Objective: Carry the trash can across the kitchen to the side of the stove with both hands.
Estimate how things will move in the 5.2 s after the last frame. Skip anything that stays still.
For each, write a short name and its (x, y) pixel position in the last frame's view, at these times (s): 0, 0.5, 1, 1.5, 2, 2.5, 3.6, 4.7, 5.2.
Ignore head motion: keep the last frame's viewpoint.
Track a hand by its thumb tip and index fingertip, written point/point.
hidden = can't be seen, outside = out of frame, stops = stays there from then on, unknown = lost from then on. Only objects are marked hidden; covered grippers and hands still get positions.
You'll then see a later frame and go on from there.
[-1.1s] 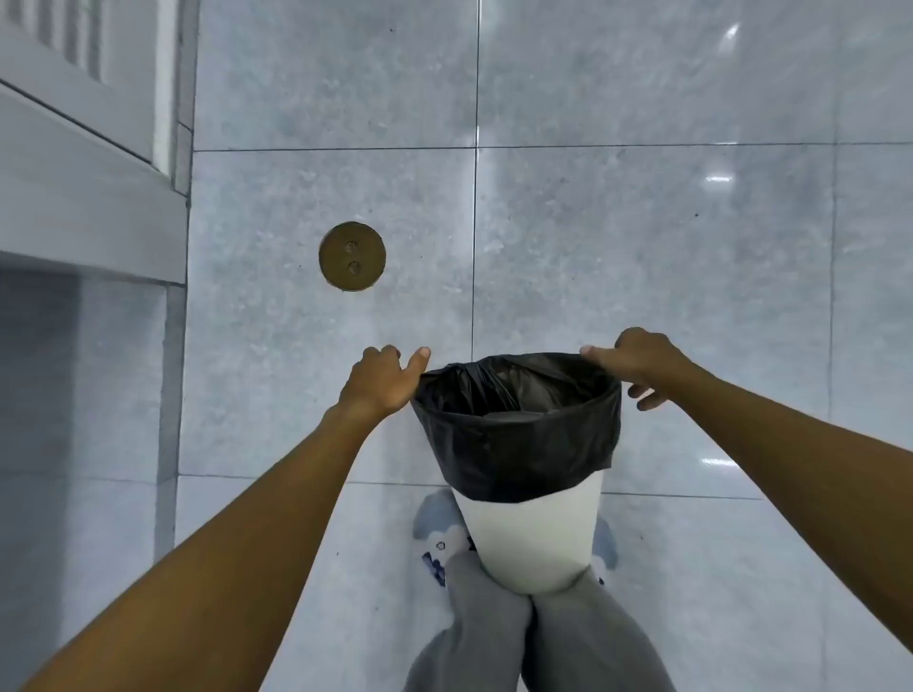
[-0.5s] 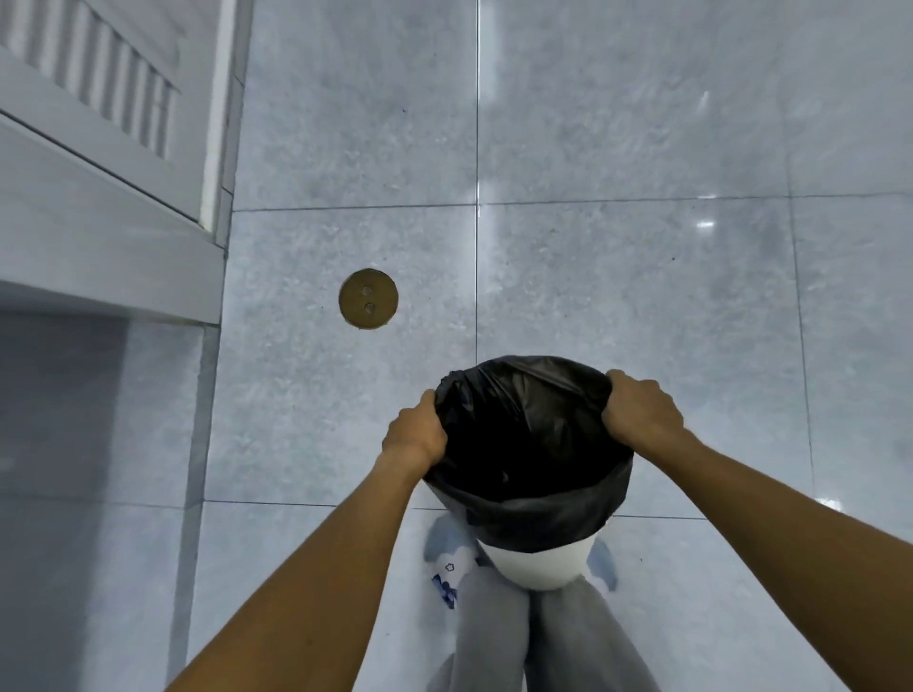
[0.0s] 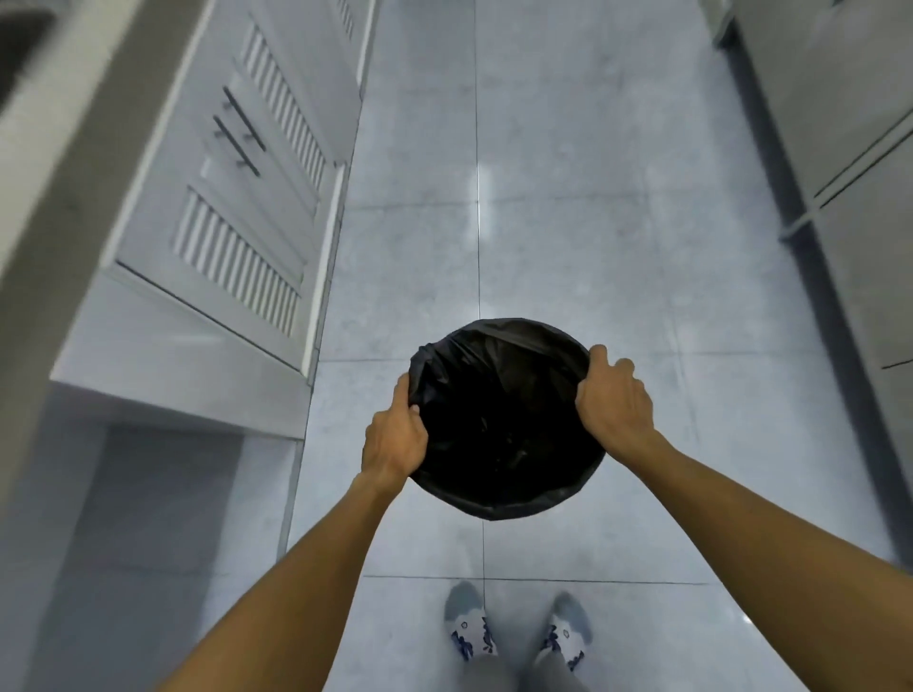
white trash can with black liner: (505, 419) (539, 245) outside outside outside outside outside outside outside
left hand: (411, 403)/(409, 369) (331, 197)/(339, 142) outside outside outside outside outside outside outside
right hand: (599, 375)/(599, 365) (766, 162)/(771, 157) outside outside outside outside outside outside outside

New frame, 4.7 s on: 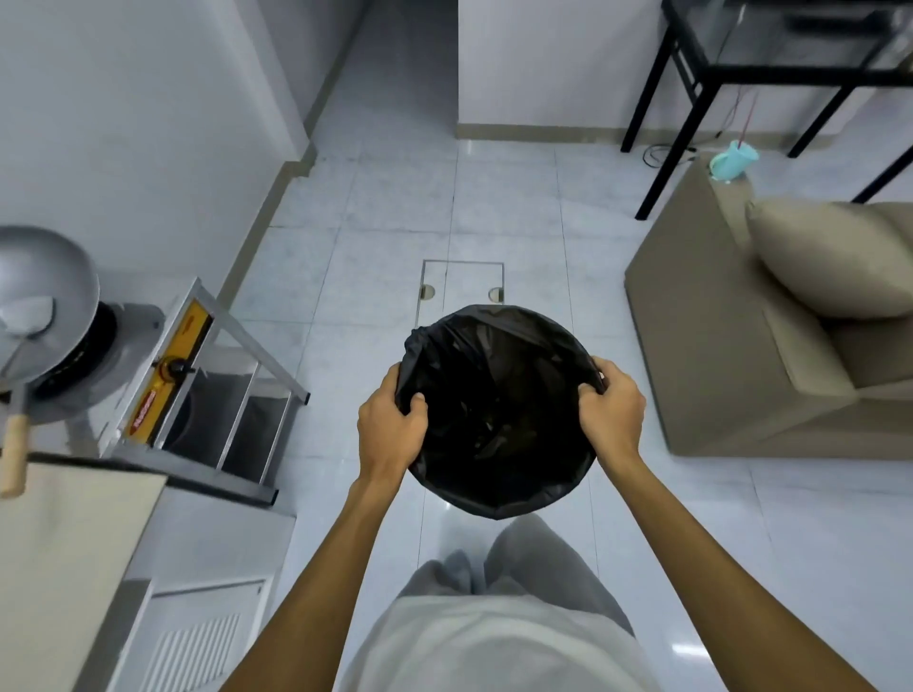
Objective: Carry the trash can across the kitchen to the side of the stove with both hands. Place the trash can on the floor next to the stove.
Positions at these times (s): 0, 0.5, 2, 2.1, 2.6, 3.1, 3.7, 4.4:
white trash can with black liner: (498, 411) (463, 239) (276, 188) (281, 203) (298, 273) (309, 305) (312, 308) (284, 311)
left hand: (418, 397)/(418, 369) (400, 236)/(393, 221) (253, 215)/(240, 224) (258, 230)/(245, 239) (287, 297)/(274, 305) (303, 328)/(289, 336) (307, 327)/(309, 343) (296, 319)/(300, 329)
right hand: (591, 390)/(581, 363) (513, 199)/(501, 187) (274, 160)/(267, 163) (280, 177)/(273, 180) (301, 247)/(297, 249) (312, 278)/(305, 281) (314, 285)/(317, 286) (307, 295)/(303, 297)

